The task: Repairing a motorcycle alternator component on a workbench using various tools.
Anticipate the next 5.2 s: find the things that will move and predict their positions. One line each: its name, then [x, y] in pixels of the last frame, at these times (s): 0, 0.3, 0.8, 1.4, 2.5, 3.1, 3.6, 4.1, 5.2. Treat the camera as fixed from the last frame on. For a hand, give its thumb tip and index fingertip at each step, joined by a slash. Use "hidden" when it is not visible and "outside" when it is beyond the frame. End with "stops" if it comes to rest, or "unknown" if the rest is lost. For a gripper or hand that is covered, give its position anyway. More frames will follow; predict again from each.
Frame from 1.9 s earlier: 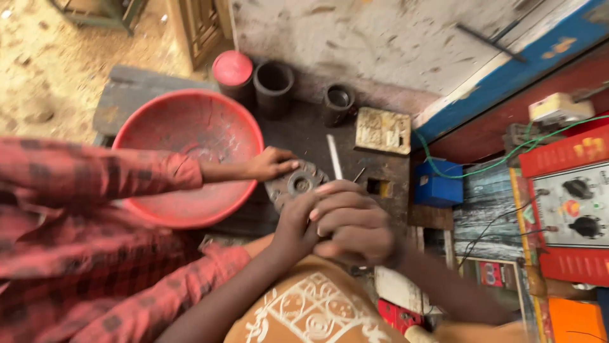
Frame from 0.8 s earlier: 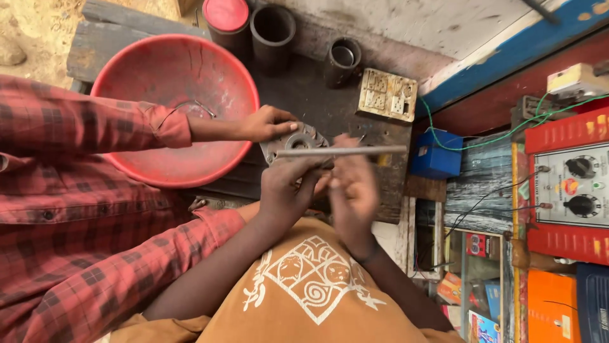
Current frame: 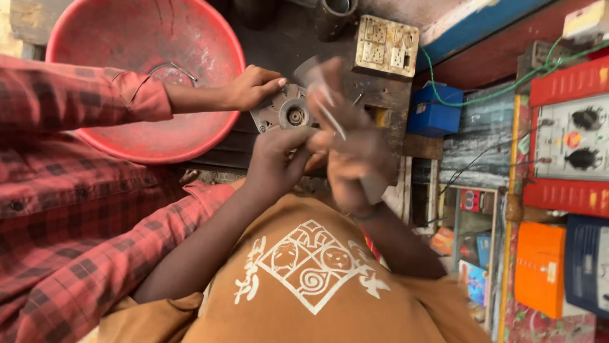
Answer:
metal T-handle socket wrench: [331, 119] [338, 117] [365, 153] [358, 145] [355, 126] [374, 113] [432, 108] [373, 117] [362, 89]
left hand: [321, 151]/[318, 139] [325, 160]/[333, 146] [323, 161]/[336, 136] [320, 156]/[328, 135] [317, 155]/[318, 133] [291, 144]/[278, 135] [262, 143]/[257, 133] [259, 145]/[265, 134] [259, 146]/[266, 137]
right hand: [318, 149]/[325, 153] [313, 166]/[324, 165] [350, 159]/[320, 143] [316, 144]/[311, 127] [314, 138]/[303, 126] [339, 127]/[330, 124] [407, 111]/[393, 100] [365, 115]/[363, 110] [360, 93]/[361, 89]

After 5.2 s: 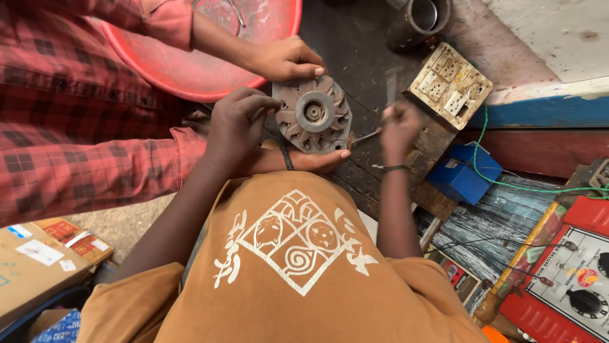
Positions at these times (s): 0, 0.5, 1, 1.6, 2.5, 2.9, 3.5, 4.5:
metal T-handle socket wrench: [390, 107] [431, 101] [335, 82] [311, 94] [303, 99] [321, 112] [307, 94] [347, 71]
left hand: [265, 110]/[276, 103] [267, 109]/[280, 103] [276, 121]/[282, 102] [279, 121]/[284, 103] [286, 120]/[287, 109] [291, 121]/[293, 109] [288, 118]/[291, 94] [308, 110]/[305, 88]
right hand: [386, 110]/[389, 106] [435, 94]/[438, 87] [297, 95]/[290, 94] [280, 106]/[276, 100] [293, 105]/[279, 105] [355, 33]/[321, 80] [366, 30]/[304, 75] [284, 87]/[283, 58]

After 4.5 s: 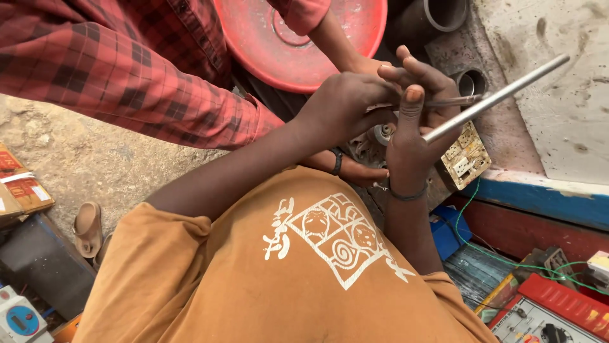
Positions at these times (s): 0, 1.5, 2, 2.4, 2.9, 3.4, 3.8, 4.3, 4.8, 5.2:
metal T-handle socket wrench: [462, 101] [428, 99] [416, 108] [427, 101] [422, 91] [433, 89] [427, 90] [447, 89] [432, 82] [447, 87]
left hand: [393, 117]/[403, 98] [379, 112]/[385, 93] [382, 116]/[389, 92] [379, 116]/[384, 99] [375, 116]/[386, 97] [385, 111]/[396, 93] [385, 118]/[413, 90] [387, 113]/[398, 93] [384, 114]/[397, 97] [383, 116]/[404, 86]
right hand: [414, 88]/[415, 65] [394, 93]/[398, 54] [393, 101]/[391, 59] [393, 95]/[399, 50] [402, 92]/[397, 60] [431, 102]/[436, 49] [423, 100]/[402, 69] [422, 96]/[414, 60] [421, 90]/[420, 59] [410, 88]/[424, 53]

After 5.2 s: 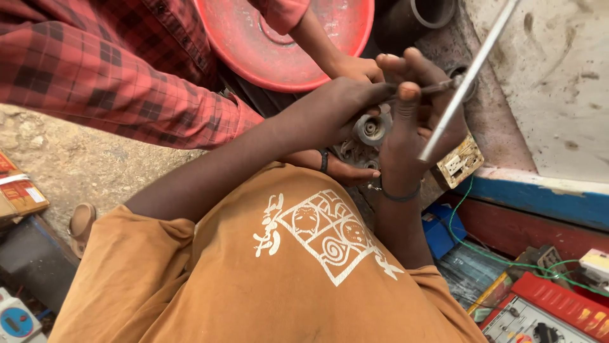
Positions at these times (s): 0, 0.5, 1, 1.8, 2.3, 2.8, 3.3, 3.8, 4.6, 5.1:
metal T-handle socket wrench: [440, 87] [446, 100] [433, 86] [421, 92] [411, 74] [411, 89] [425, 77] [411, 83] [422, 105] [416, 87]
left hand: [378, 116]/[399, 86] [381, 115]/[400, 98] [386, 111]/[396, 89] [379, 119]/[387, 107] [385, 107]/[387, 94] [388, 105]/[384, 84] [378, 103]/[388, 82] [377, 103]/[373, 79] [368, 119]/[386, 96] [358, 115]/[379, 90]
right hand: [404, 86]/[417, 53] [415, 90]/[427, 50] [476, 97]/[457, 46] [394, 78]/[374, 77] [443, 129]/[404, 110] [450, 79]/[439, 43] [401, 71]/[410, 50] [400, 69]/[404, 39] [396, 79]/[385, 54] [393, 80]/[391, 69]

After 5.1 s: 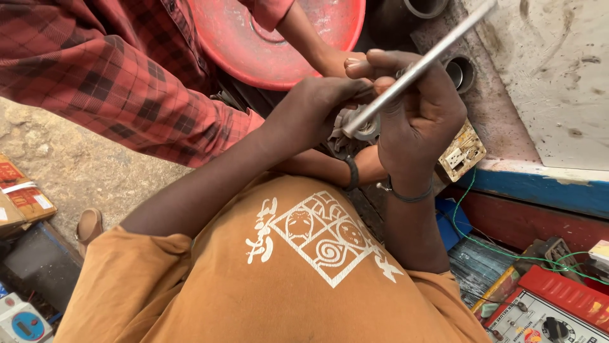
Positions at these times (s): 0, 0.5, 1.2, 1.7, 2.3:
metal T-handle socket wrench: [409, 76] [413, 74] [409, 79] [481, 132] [405, 182]
left hand: [353, 109]/[373, 82] [364, 109]/[376, 83] [360, 109]/[372, 88] [318, 108]/[321, 100] [319, 120]/[322, 112]
right hand: [384, 71]/[382, 60] [398, 74]/[383, 50] [391, 75]/[384, 55] [557, 164]/[533, 129] [422, 160]/[414, 160]

